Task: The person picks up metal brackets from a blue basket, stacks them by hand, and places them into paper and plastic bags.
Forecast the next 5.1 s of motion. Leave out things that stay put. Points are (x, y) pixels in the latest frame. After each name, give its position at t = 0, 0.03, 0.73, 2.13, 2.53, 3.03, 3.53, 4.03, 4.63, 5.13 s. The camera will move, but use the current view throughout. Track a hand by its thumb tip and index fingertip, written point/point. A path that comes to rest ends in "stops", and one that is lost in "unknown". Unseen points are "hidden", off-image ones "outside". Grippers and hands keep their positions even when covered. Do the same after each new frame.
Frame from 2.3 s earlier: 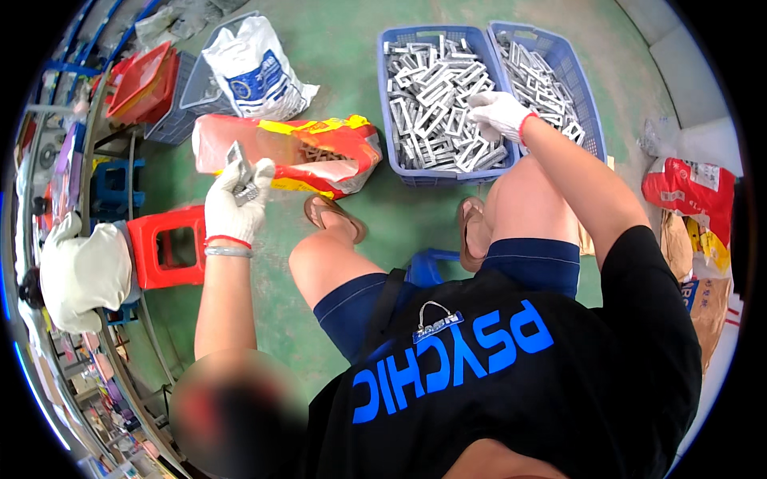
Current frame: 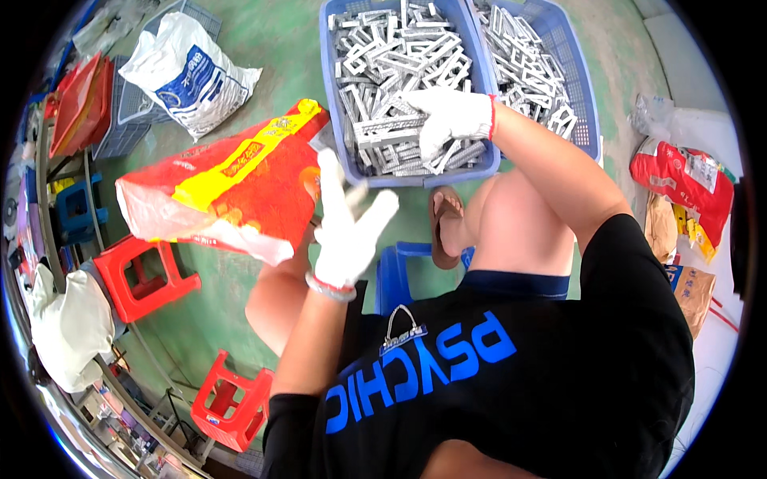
small bunch of silver metal brackets: (391, 131) (389, 138) (426, 250) (401, 309) (399, 329) (386, 334) (396, 329) (393, 312) (167, 241) hidden
left hand: (386, 199)/(330, 160) (386, 196)/(331, 152) (378, 273)/(364, 225) (314, 338)/(342, 296) (361, 319)/(391, 277) (332, 356)/(364, 304) (376, 363)/(380, 319) (362, 344)/(364, 312) (133, 247)/(141, 231) (178, 170)/(191, 167)
right hand: (422, 145)/(398, 111) (422, 154)/(398, 121) (452, 213)/(414, 229) (456, 316)/(443, 294) (427, 331)/(391, 303) (448, 329)/(424, 304) (448, 324)/(422, 297) (429, 313)/(407, 288) (421, 221)/(410, 188) (429, 154)/(433, 139)

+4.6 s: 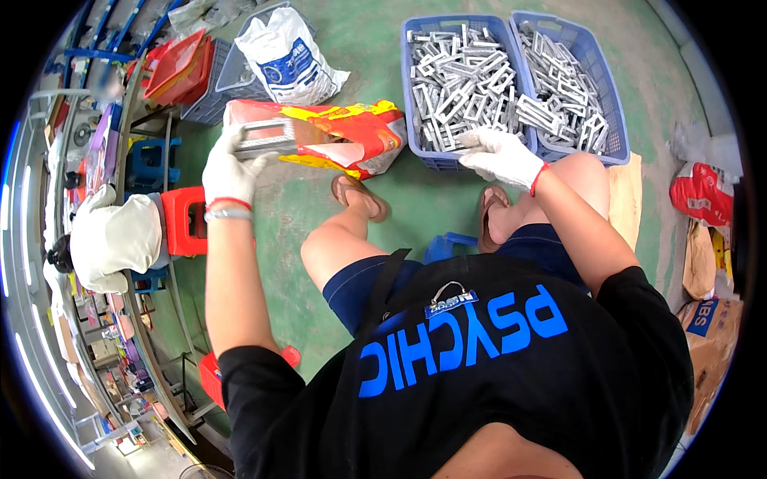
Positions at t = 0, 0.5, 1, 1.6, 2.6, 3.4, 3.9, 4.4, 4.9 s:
rectangular silver metal bracket: hidden hidden hidden hidden (445, 137) (438, 148) (433, 192) (421, 198) (422, 192)
left hand: (236, 131)/(245, 126) (279, 110)/(288, 114) (299, 136)/(297, 130) (378, 166)/(376, 150) (401, 131)/(425, 129) (421, 165)/(397, 121) (415, 190)/(418, 175) (401, 193)/(404, 176) (407, 198)/(411, 175)
right hand: (464, 161)/(457, 142) (479, 138)/(483, 131) (474, 133)/(464, 107) (487, 111)/(478, 104) (468, 152)/(437, 104) (467, 155)/(450, 79) (470, 135)/(486, 118) (484, 134)/(486, 129) (493, 131)/(490, 123)

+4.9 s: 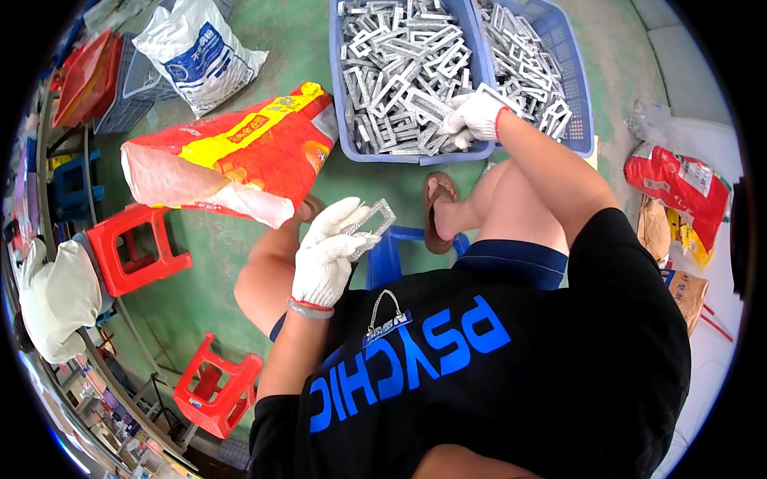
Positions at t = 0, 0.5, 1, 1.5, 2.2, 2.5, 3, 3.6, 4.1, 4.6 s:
rectangular silver metal bracket: (366, 226) (382, 241) (382, 318) (365, 321) (361, 331) (346, 326) (333, 309) (333, 327) (314, 327) (214, 299)
pair of silver metal brackets: (431, 108) (424, 201) (411, 269) (385, 290) (374, 286) (433, 236) (435, 238) (380, 283) (322, 291) (196, 186)
left hand: (349, 240)/(350, 202) (380, 230)/(380, 187) (362, 303)/(373, 265) (328, 304)/(336, 264) (325, 323)/(330, 284) (300, 323)/(298, 288) (237, 331)/(259, 300) (266, 339)/(273, 301) (258, 337)/(252, 297) (202, 323)/(200, 300)
right hand: (444, 126)/(438, 112) (484, 225)/(416, 206) (462, 251)/(408, 254) (424, 344)/(386, 274) (446, 271)/(388, 254) (507, 199)/(425, 237) (475, 224)/(431, 225) (400, 304)/(379, 278) (346, 302)/(337, 280) (184, 176)/(188, 175)

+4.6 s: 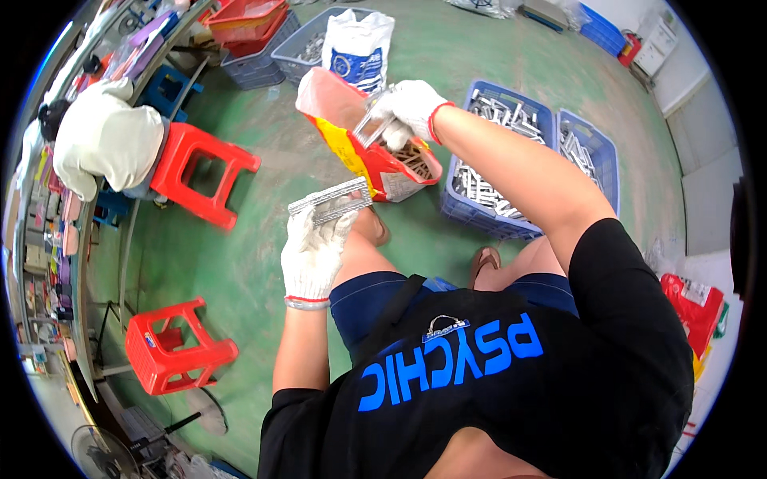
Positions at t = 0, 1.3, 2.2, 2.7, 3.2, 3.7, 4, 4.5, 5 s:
rectangular silver metal bracket: (331, 201) (370, 176) (451, 177) (453, 172) (398, 136) hidden hidden hidden hidden
aligned stack of silver metal brackets: (558, 199) (558, 199) (558, 199) (558, 199) (558, 199) (558, 199) (551, 192) (567, 172) (525, 164)
left hand: (302, 212)/(313, 197) (324, 175)/(357, 169) (392, 153)/(425, 161) (404, 149)/(435, 164) (366, 121)/(378, 125) (342, 113)/(347, 122) (355, 124)/(356, 132) (408, 138)/(398, 136) (492, 140)/(492, 142)
right hand: (376, 109)/(374, 113) (412, 160)/(376, 134) (484, 154)/(454, 178) (491, 130)/(456, 172) (488, 191)/(494, 194) (555, 221)/(567, 186) (548, 221)/(558, 192) (555, 196)/(559, 191) (526, 192)/(514, 193)

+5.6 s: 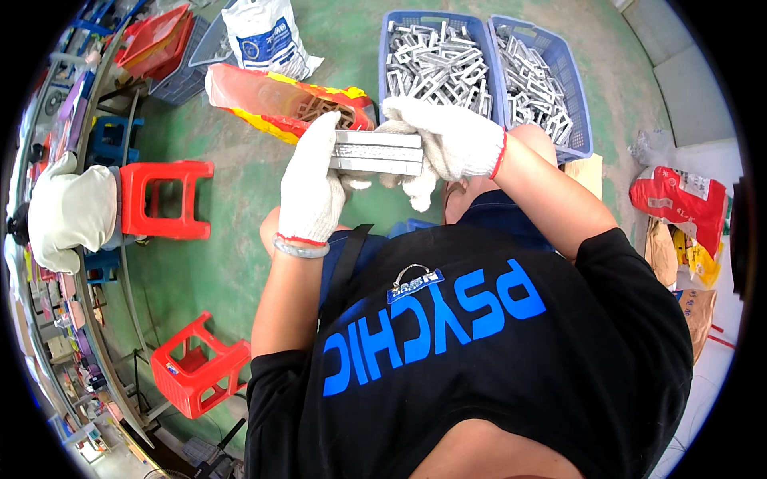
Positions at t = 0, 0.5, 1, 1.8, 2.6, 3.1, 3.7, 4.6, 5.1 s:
aligned stack of silver metal brackets: (376, 152) (368, 155) (372, 160) (375, 154) (248, 103) hidden hidden hidden hidden
left hand: (321, 126)/(342, 116) (309, 133)/(331, 111) (370, 171)/(352, 117) (374, 182)/(293, 103) (242, 103)/(235, 98) (280, 95)/(264, 83) (288, 107)/(274, 99) (290, 105)/(279, 97) (305, 121)/(292, 105)
right hand: (400, 99)/(376, 150) (402, 120)/(375, 140) (408, 173)/(374, 100) (417, 160)/(383, 100) (433, 130)/(429, 104) (462, 99)/(463, 88) (447, 82)/(439, 65) (437, 84)/(429, 80) (435, 81)/(438, 86)

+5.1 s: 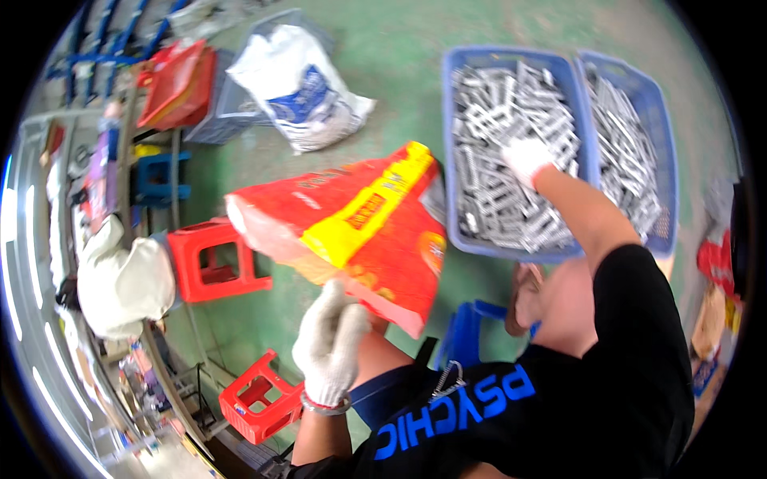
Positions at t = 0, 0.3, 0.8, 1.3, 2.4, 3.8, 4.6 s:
loose bunch of silver metal brackets: hidden hidden hidden (575, 259) (395, 450) (452, 392) (455, 392)
left hand: (355, 315)/(337, 288) (350, 316)/(331, 291) (370, 334)/(358, 305) (428, 357)/(406, 305) (332, 439)/(370, 415) (345, 392)/(375, 359) (371, 391)/(395, 361)
right hand: (513, 155)/(515, 156) (510, 163)/(495, 160) (530, 170)/(528, 153) (578, 269)/(574, 256) (430, 475)/(411, 450) (520, 408)/(490, 347) (512, 392)/(480, 375)

